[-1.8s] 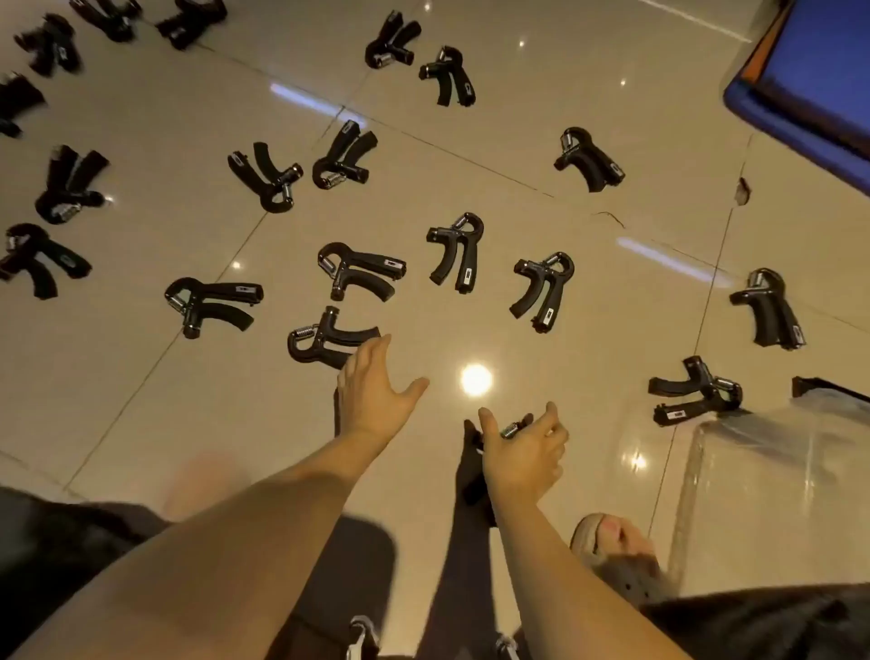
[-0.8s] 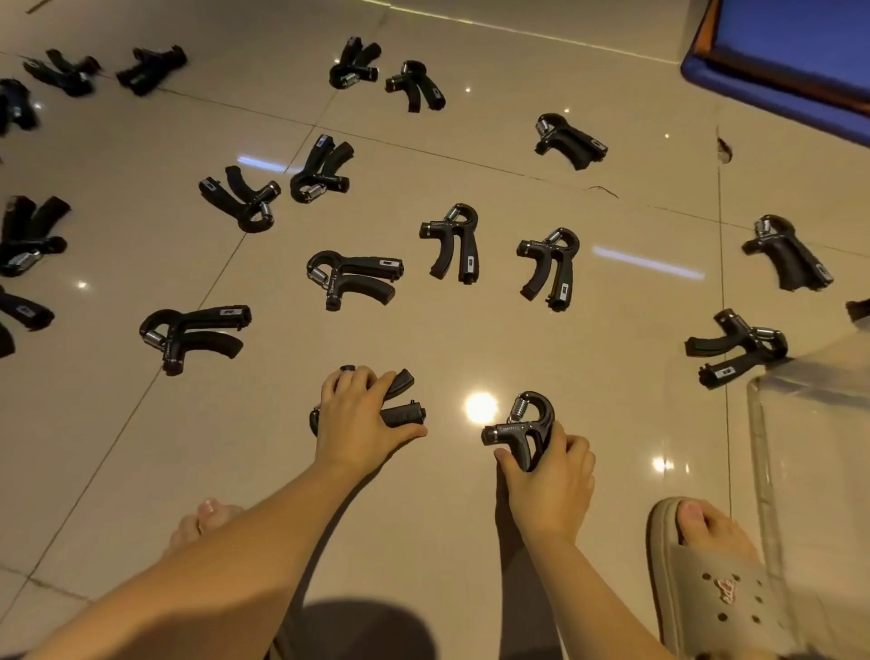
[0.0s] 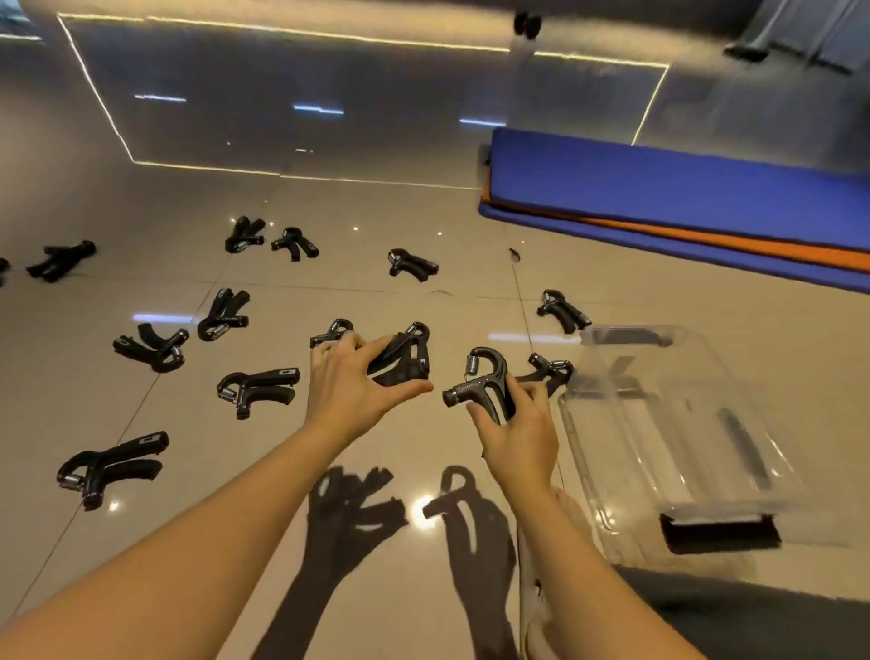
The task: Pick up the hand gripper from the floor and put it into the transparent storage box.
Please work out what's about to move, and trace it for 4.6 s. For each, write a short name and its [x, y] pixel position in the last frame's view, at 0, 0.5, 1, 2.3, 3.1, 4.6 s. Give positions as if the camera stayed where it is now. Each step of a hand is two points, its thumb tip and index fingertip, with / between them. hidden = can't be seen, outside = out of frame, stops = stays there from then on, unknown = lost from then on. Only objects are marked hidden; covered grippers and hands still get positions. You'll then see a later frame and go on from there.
black hand gripper: [484, 385] outside outside [642, 375] [638, 369] [663, 305]
black hand gripper: [375, 357] [761, 111] [787, 166] [627, 304] [633, 287] [665, 313]
left hand: [430, 382]/[394, 336] [801, 191]/[691, 98] [795, 236]/[749, 160] [641, 336]/[633, 305] [645, 320]/[644, 290] [617, 304]/[625, 293]
right hand: [470, 401]/[503, 378] [730, 283]/[762, 249] [808, 324]/[828, 278] [627, 405]/[629, 383] [629, 394]/[640, 380] [715, 343]/[711, 330]

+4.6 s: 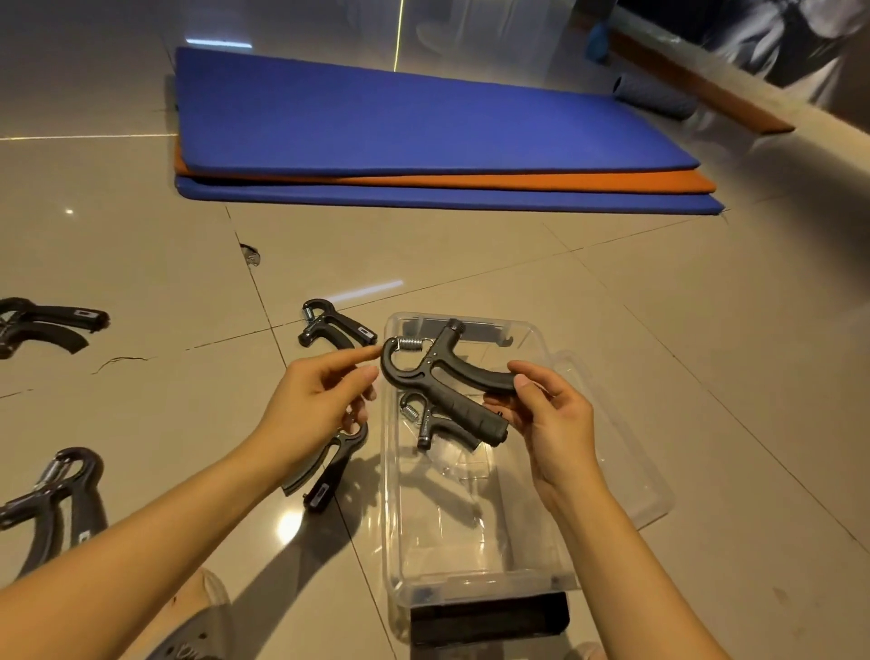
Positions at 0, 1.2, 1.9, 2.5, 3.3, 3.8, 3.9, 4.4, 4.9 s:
black hand gripper: [442, 382] [441, 409] [438, 455] [443, 456] [452, 461] stops
black hand gripper: [330, 463] [330, 463] [330, 463] [330, 463] [322, 457] [309, 440] [301, 432] [385, 358] [402, 362]
left hand: [373, 368]/[383, 340] [398, 387]/[402, 394] [406, 461]/[399, 352] [405, 456]/[401, 350] [329, 510]/[294, 440] [311, 486]/[304, 452] [306, 469]/[300, 433] [376, 442]/[364, 353] [375, 346]/[389, 337]
right hand: [517, 381]/[508, 365] [444, 448]/[453, 394] [445, 489]/[449, 447] [441, 485]/[452, 451] [404, 377]/[422, 352] [371, 370]/[376, 353] [370, 373]/[372, 356] [437, 327]/[412, 337] [433, 309]/[406, 324]

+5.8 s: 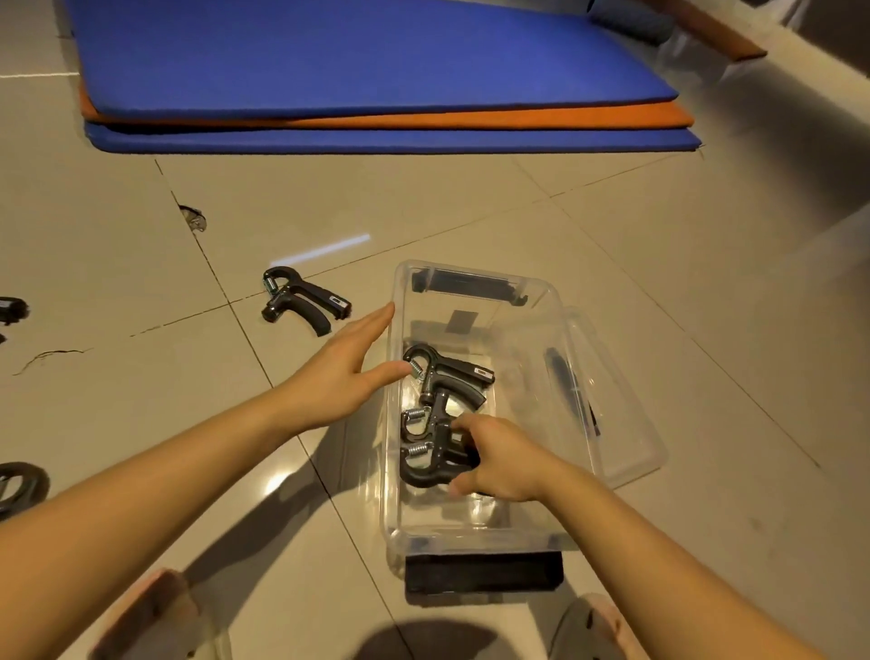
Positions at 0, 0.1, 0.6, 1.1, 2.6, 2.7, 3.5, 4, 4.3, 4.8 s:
black hand gripper: [438, 457] [437, 473] [436, 490] [436, 493] [449, 500] stops
black hand gripper: [302, 299] [302, 299] [302, 299] [302, 299] [302, 299] [302, 299] [276, 286] [290, 298] [279, 307] [300, 234]
black hand gripper: [11, 312] [11, 312] [11, 312] [11, 312] [11, 312] [11, 312] [11, 312] [7, 324] [82, 327] [153, 252]
left hand: [411, 364]/[394, 299] [412, 363]/[398, 300] [409, 362]/[396, 304] [407, 363]/[396, 307] [384, 365]/[390, 297] [355, 337]/[361, 270] outside [22, 338]/[7, 294] [109, 335]/[90, 300] [178, 258]/[160, 211]
right hand: [446, 493]/[447, 435] [446, 505]/[445, 447] [439, 523]/[434, 447] [439, 524]/[438, 450] [492, 412]/[490, 364] [483, 385]/[483, 343] [281, 310]/[295, 264] [291, 323]/[313, 299] [281, 329]/[302, 310] [309, 265]/[323, 235]

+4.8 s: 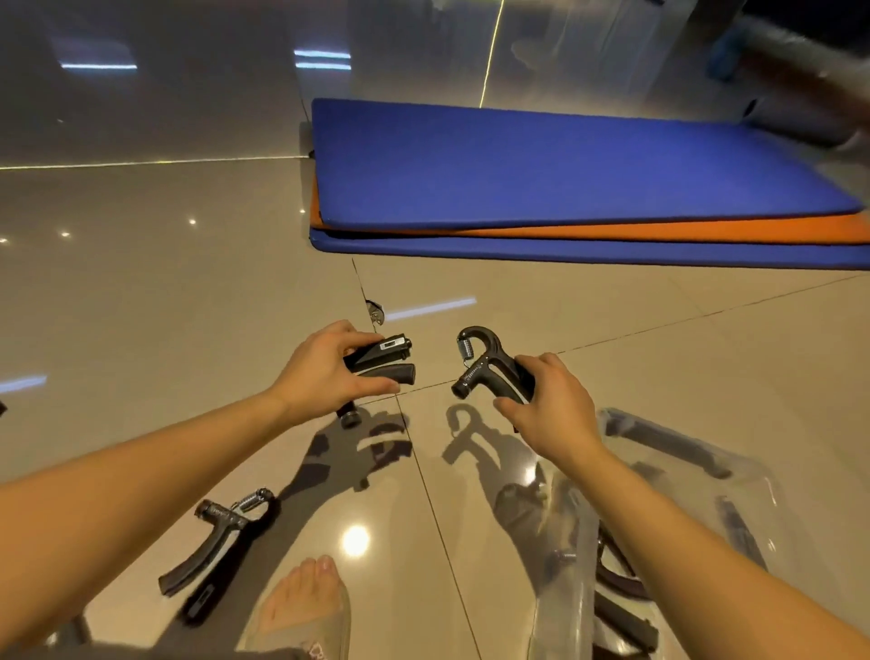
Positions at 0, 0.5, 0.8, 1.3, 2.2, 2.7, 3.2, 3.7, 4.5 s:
black hand gripper: [492, 367] [695, 435] [737, 525] [638, 510] [461, 459] stops
black hand gripper: [372, 367] [558, 421] [611, 525] [593, 543] [411, 527] [409, 511] [421, 468] [463, 517] [479, 500]
black hand gripper: [222, 547] [222, 547] [222, 547] [222, 547] [222, 547] [222, 547] [222, 547] [222, 547] [229, 531]
left hand: [401, 386]/[386, 336] [603, 445]/[583, 390] [652, 569]/[629, 484] [628, 579]/[630, 525] [443, 553]/[456, 483] [449, 532]/[447, 461] [391, 451]/[406, 429] [420, 513]/[431, 486] [264, 557]/[220, 528]
right hand: [495, 397]/[507, 367] [694, 471]/[722, 417] [736, 563]/[756, 512] [654, 542]/[664, 497] [473, 479]/[468, 440] [466, 416]/[460, 421] [476, 429]/[466, 417] [474, 506]/[457, 457] [496, 539]/[478, 448]

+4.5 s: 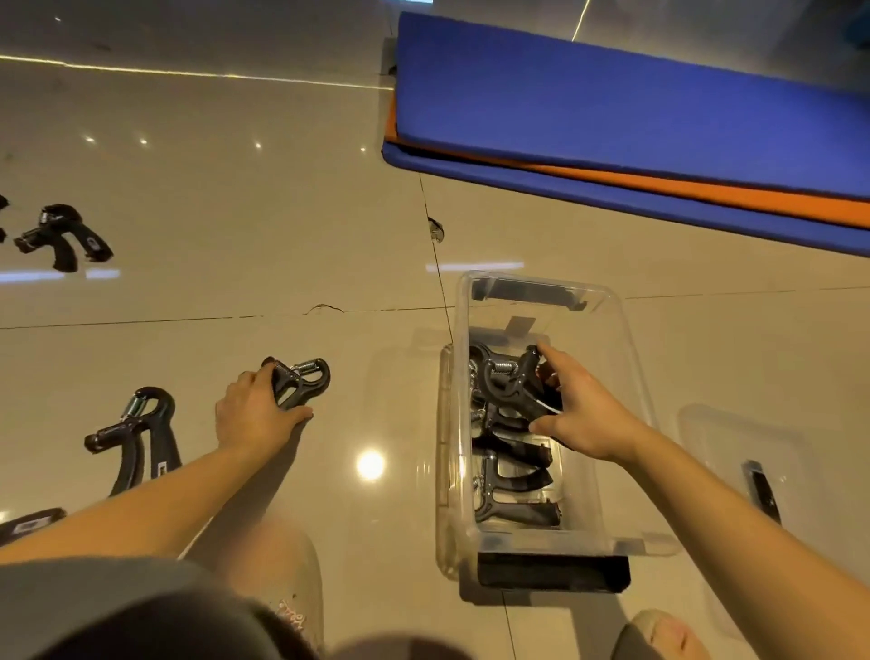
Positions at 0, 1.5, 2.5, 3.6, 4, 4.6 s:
black hand gripper: [521, 385] [512, 434] stops
black hand gripper: [291, 384] [414, 353] [680, 293] [654, 326] [577, 368] [504, 490]
left hand: [317, 412]/[282, 382] [421, 393]/[405, 306] [649, 356]/[656, 211] [589, 279]/[591, 285] [536, 338]/[540, 335] [484, 432]/[480, 308]
right hand: [529, 425]/[526, 346] [511, 390]/[528, 330] [740, 284]/[734, 248] [611, 361]/[656, 292] [568, 401]/[577, 336] [517, 506]/[512, 459]

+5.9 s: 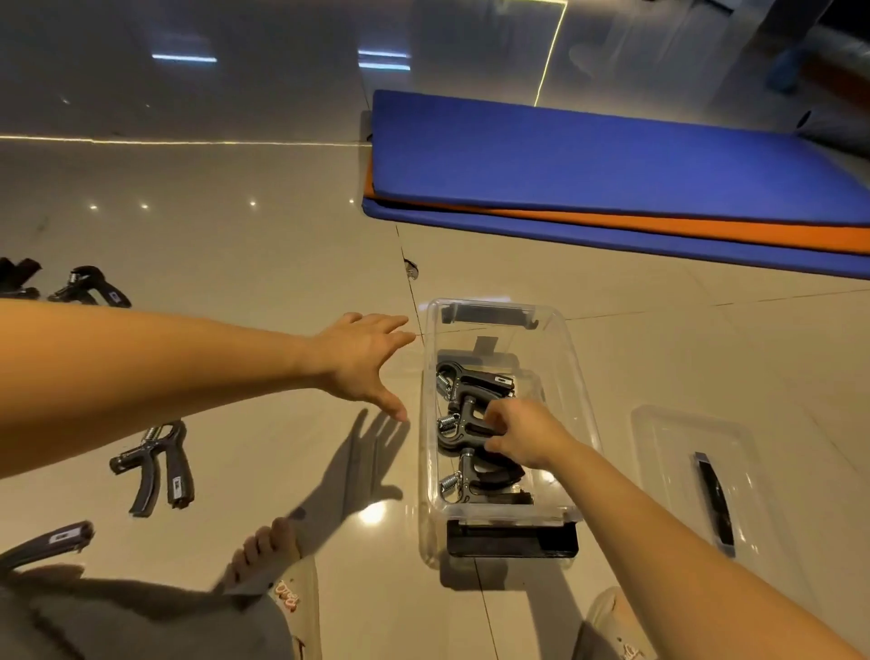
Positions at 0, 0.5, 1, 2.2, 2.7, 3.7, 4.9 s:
black hand gripper: [156, 463] [156, 463] [146, 469] [193, 444] [196, 279] [517, 378] [456, 391]
black hand gripper: [43, 548] [43, 548] [43, 548] [15, 542] outside [433, 345] [403, 330]
left hand: [413, 414]/[417, 328] [67, 449]/[81, 371] outside outside outside [497, 417]/[497, 290] [451, 328]/[443, 281]
right hand: [486, 445]/[488, 425] [202, 415]/[219, 391] [90, 507]/[108, 486] [142, 473]/[160, 440] [77, 357]/[111, 280] [542, 434]/[540, 374] [473, 388]/[467, 359]

